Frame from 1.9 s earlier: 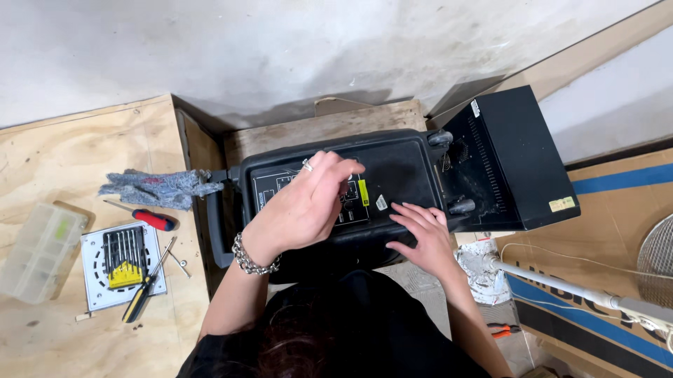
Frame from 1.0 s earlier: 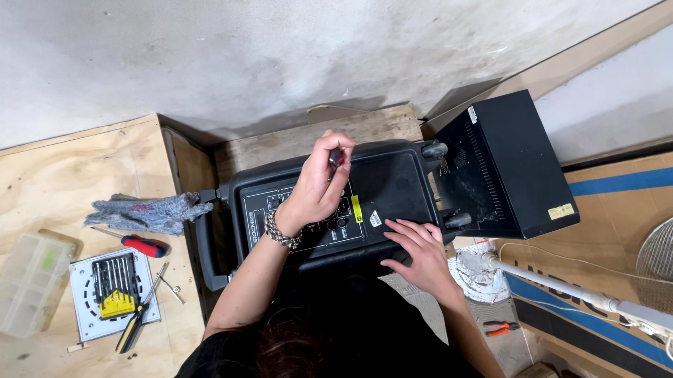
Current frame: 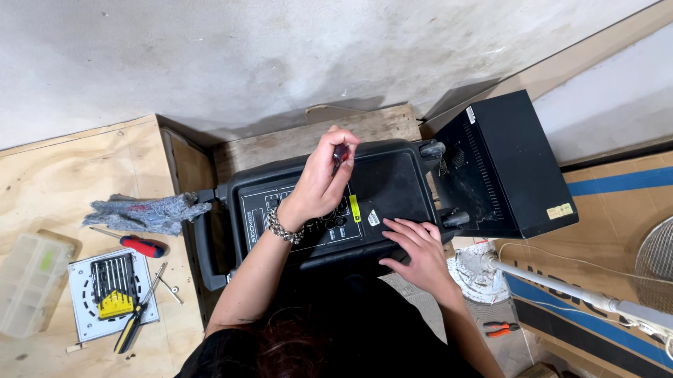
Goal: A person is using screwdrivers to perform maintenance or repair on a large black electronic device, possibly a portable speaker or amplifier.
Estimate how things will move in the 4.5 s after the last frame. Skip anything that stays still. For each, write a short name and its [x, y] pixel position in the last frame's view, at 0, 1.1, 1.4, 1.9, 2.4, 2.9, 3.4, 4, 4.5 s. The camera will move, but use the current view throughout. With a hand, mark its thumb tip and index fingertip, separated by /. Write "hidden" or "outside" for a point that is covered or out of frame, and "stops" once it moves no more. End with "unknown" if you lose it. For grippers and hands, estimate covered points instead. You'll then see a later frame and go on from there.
screwdriver with translucent red handle: [341, 153] [349, 155] [361, 153] [347, 144] [350, 141] [345, 149] [354, 149] [366, 141] [361, 141]
left hand: [348, 158]/[357, 143] [360, 163]/[372, 147] [369, 165]/[372, 155] [349, 155]/[359, 119] [360, 153]/[361, 125] [370, 160]/[364, 141] [359, 164]/[367, 143] [365, 158]/[367, 133] [367, 161]/[372, 139]

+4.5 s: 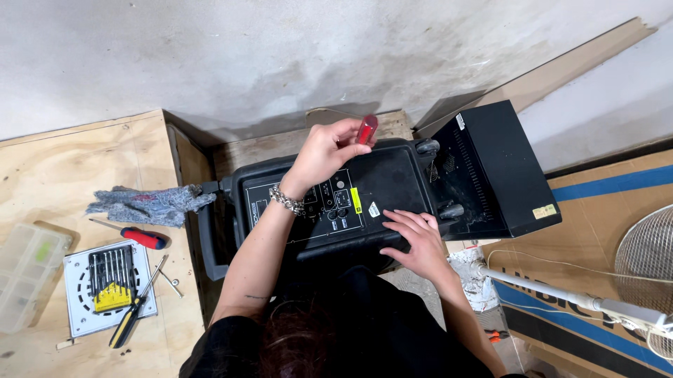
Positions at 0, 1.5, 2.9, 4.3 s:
screwdriver with translucent red handle: [366, 132] [361, 131] [349, 121] [361, 127]
left hand: [371, 151]/[376, 131] [364, 145]/[372, 129] [358, 136]/[358, 105] [370, 137]/[375, 104]

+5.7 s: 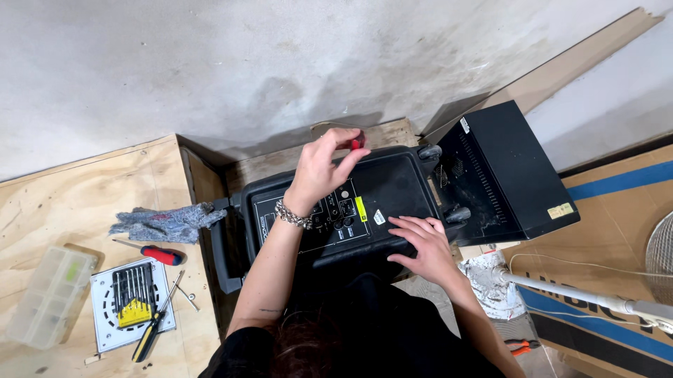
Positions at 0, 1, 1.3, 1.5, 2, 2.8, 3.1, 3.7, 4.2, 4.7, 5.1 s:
screwdriver with translucent red handle: [355, 143] [360, 153] [363, 154] [366, 154] [364, 150] [360, 151] [368, 155] [352, 133] [362, 155] [358, 152] [348, 159]
left hand: [364, 152]/[360, 134] [367, 158]/[374, 142] [368, 152]/[377, 136] [367, 153]/[387, 140] [374, 156]/[386, 128] [371, 158]/[378, 137] [376, 157]/[386, 138] [360, 146]/[380, 132] [375, 157]/[385, 135] [372, 155]/[374, 137] [370, 162]/[374, 144]

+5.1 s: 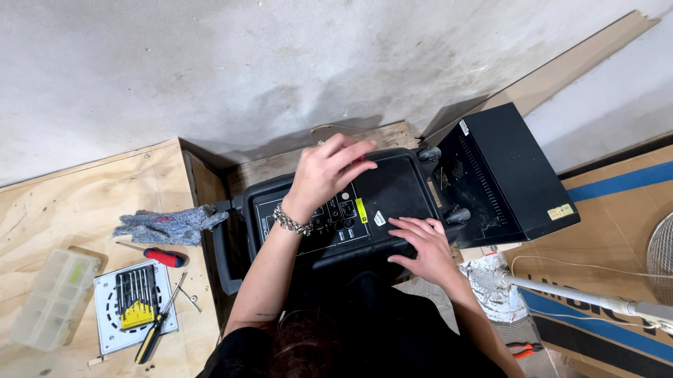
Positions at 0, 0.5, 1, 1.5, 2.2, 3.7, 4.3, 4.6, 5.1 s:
screwdriver with translucent red handle: [348, 160] [335, 169] [321, 178] [286, 259] [264, 263] [267, 262] [259, 264] [255, 267] [252, 270]
left hand: [371, 163]/[374, 145] [369, 165]/[373, 145] [328, 182]/[332, 163] [290, 295]/[288, 298] [271, 295]/[267, 295] [274, 293]/[272, 294] [268, 295]/[267, 296] [263, 298]/[262, 299] [261, 301]/[259, 301]
right hand: [386, 260]/[389, 234] [385, 259]/[389, 234] [385, 259]/[389, 235] [365, 201]/[367, 190] [351, 181]/[354, 181] [349, 186]/[352, 182] [351, 186]/[352, 183] [348, 178]/[345, 176] [334, 212]/[334, 211]

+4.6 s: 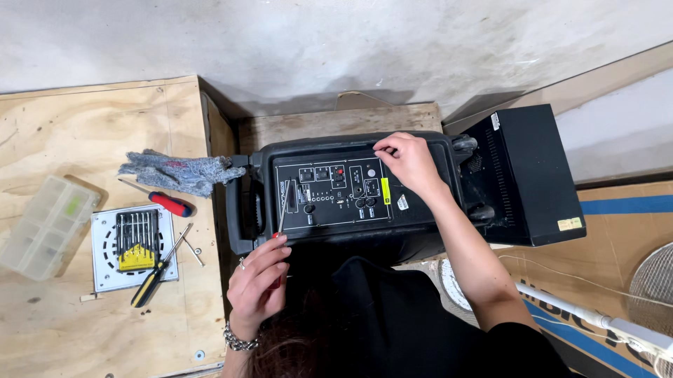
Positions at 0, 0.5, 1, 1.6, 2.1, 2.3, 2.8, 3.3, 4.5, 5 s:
screwdriver with translucent red handle: [279, 233] [274, 236] [278, 232] [315, 193] [321, 186] [321, 188] [323, 195] [321, 173] [332, 108] [357, 118]
left hand: [283, 266]/[282, 267] [280, 268]/[279, 269] [283, 266]/[282, 267] [317, 217]/[314, 214] [326, 196]/[324, 187] [326, 198]/[326, 189] [330, 200]/[330, 189] [328, 176]/[323, 152] [335, 108]/[337, 78] [358, 122]/[377, 89]
right hand: [377, 152]/[374, 150] [354, 186]/[355, 184] [360, 185]/[355, 179] [379, 218]/[377, 209] stops

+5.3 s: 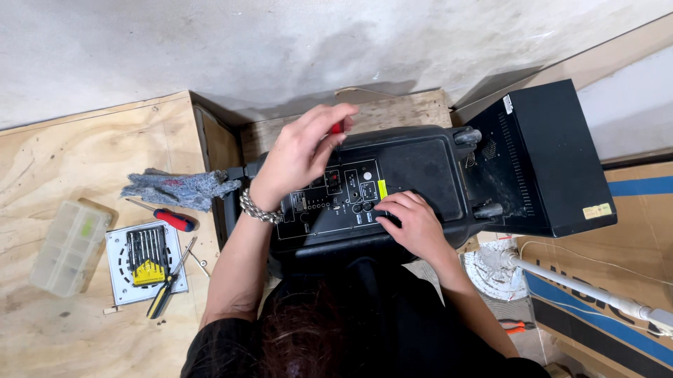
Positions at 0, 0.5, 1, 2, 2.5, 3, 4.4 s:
screwdriver with translucent red handle: [338, 129] [342, 131] [325, 118] [341, 122] [337, 120] [334, 129] [339, 125]
left hand: [343, 136]/[359, 113] [344, 137]/[363, 116] [335, 129]/[360, 102] [349, 130]/[354, 106] [352, 124]/[354, 101] [350, 132]/[352, 112] [350, 133]/[353, 104]

